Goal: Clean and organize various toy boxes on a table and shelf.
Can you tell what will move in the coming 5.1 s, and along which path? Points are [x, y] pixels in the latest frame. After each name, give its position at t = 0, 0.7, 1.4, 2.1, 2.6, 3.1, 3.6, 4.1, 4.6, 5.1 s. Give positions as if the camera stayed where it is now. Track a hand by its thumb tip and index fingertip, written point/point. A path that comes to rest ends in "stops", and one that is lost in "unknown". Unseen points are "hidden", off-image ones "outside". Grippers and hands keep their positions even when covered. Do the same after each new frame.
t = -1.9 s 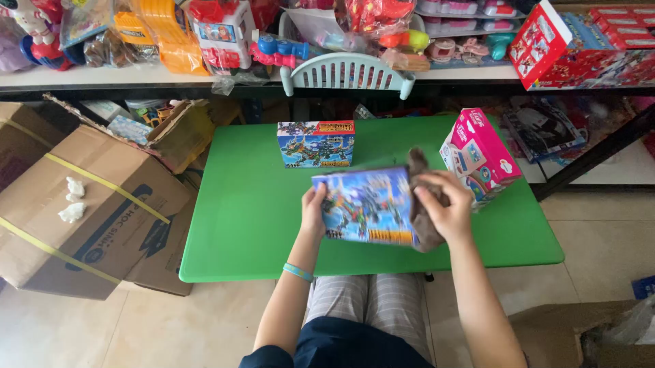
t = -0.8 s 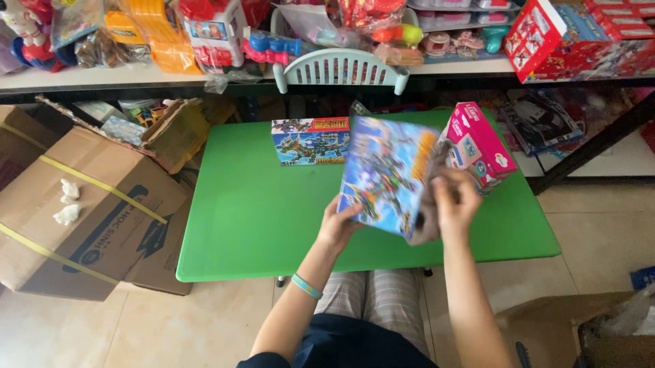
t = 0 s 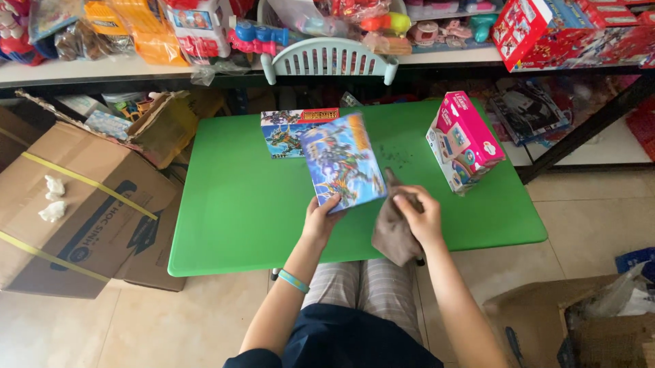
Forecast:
blue robot toy box with purple sides: [344, 164] [347, 167] [366, 183] [386, 185] [360, 193] [349, 201] [341, 196] [326, 191] [330, 188] [324, 196]
gray-brown cleaning cloth: [396, 227] [393, 201] [391, 211] [430, 207] [410, 206] [366, 196] [343, 200] [332, 227] [324, 230] [379, 206]
left hand: [336, 197]/[335, 189] [359, 195]/[363, 180] [343, 196]/[340, 185] [363, 224]/[360, 186] [330, 201]/[358, 202] [317, 187]/[350, 175] [303, 187]/[340, 175] [288, 188]/[325, 171] [275, 198]/[307, 188] [286, 197]/[326, 172]
right hand: [394, 199]/[396, 190] [394, 183]/[402, 175] [399, 183]/[404, 171] [412, 188]/[408, 155] [403, 178]/[398, 155] [361, 212]/[372, 182] [354, 213]/[347, 191] [342, 233]/[337, 213] [322, 246]/[311, 227] [372, 212]/[387, 183]

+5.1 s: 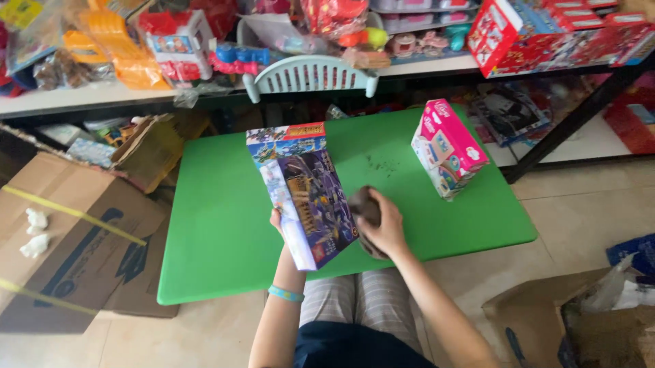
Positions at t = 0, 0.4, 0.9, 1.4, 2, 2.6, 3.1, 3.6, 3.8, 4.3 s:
blue robot toy box with purple sides: [309, 208] [371, 177] [418, 162] stops
blue robot toy box with red sides: [287, 141] [287, 141] [287, 141] [287, 141] [284, 151] [300, 176] [333, 204] [331, 217] [331, 218] [327, 203]
gray-brown cleaning cloth: [365, 215] [383, 238] [371, 227] [371, 227] [351, 219] [351, 214] [309, 202] [356, 189] [346, 201] [314, 217]
left hand: [271, 210]/[310, 183] [356, 171]/[355, 168] [409, 182]/[411, 178] [386, 203]/[384, 185] [273, 163]/[243, 142] [281, 178]/[272, 177] [300, 196]/[289, 178] [296, 209]/[290, 192] [296, 209]/[289, 192] [291, 207]/[280, 191]
right hand: [359, 221]/[372, 191] [384, 223]/[405, 207] [417, 199]/[443, 189] [403, 208]/[422, 196] [337, 237]/[347, 208] [353, 207]/[365, 198] [318, 214]/[313, 202] [359, 202]/[358, 190] [350, 220]/[341, 210] [331, 227]/[320, 219]

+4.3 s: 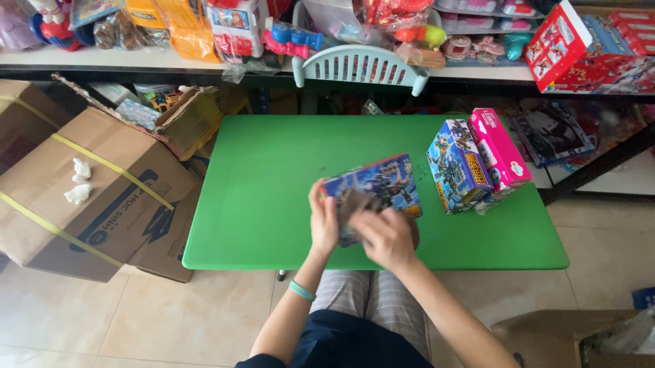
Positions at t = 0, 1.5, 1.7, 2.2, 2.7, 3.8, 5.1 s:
blue robot toy box with red sides: [372, 198] [344, 193] [345, 207] [345, 203] [358, 207] [364, 232] [350, 216]
gray-brown cleaning cloth: [363, 210] [415, 211] [411, 240] [412, 262] [407, 260] [356, 202] [404, 231]
left hand: [330, 198]/[320, 181] [284, 190]/[290, 174] [289, 192]/[291, 176] [294, 191]/[292, 173] [307, 190]/[320, 160] [346, 181]/[350, 176] [286, 185]/[316, 185]
right hand: [368, 223]/[360, 213] [408, 201]/[412, 186] [409, 214]/[411, 200] [409, 231]/[412, 215] [411, 216]/[398, 208] [366, 215]/[364, 199] [406, 220]/[420, 216]

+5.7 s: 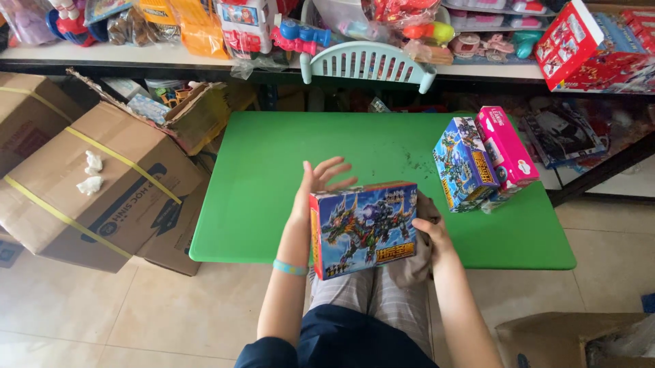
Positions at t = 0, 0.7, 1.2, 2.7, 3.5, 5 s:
blue robot toy box with red sides: [365, 229] [371, 186] [351, 190] [483, 49] hidden outside
gray-brown cleaning cloth: [418, 250] [385, 198] [372, 201] hidden hidden hidden
left hand: [305, 162]/[342, 160] [362, 212]/[350, 192] [339, 214]/[328, 195] [415, 73]/[406, 44] outside outside
right hand: [413, 223]/[414, 188] [377, 192]/[384, 179] [361, 196]/[367, 187] [524, 97]/[532, 65] outside outside

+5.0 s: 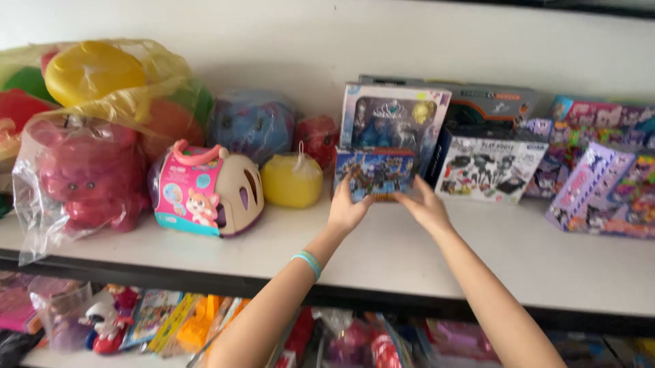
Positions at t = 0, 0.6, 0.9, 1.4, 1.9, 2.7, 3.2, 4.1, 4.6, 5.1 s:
blue robot toy box with purple sides: outside outside outside outside outside outside outside [425, 259] [373, 211] [371, 200]
left hand: [370, 200]/[346, 172] outside/[450, 344] outside outside outside outside outside [390, 277]/[358, 238] [353, 210]/[326, 194] [356, 215]/[325, 188]
right hand: [396, 197]/[414, 179] outside/[529, 350] outside outside outside outside outside [471, 288]/[480, 256] [400, 224]/[413, 204] [393, 217]/[412, 195]

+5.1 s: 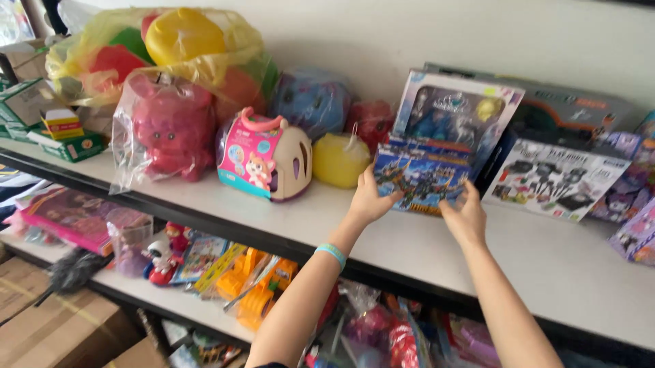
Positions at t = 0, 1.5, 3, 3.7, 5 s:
blue robot toy box with purple sides: [420, 181] hidden hidden [442, 176] [442, 176]
pink toy box: outside outside outside [643, 312] [538, 183]
left hand: [401, 194]/[372, 162] outside outside [544, 298]/[528, 251] [529, 241]/[504, 198]
right hand: [441, 204]/[467, 184] outside outside outside [589, 265]/[617, 246]

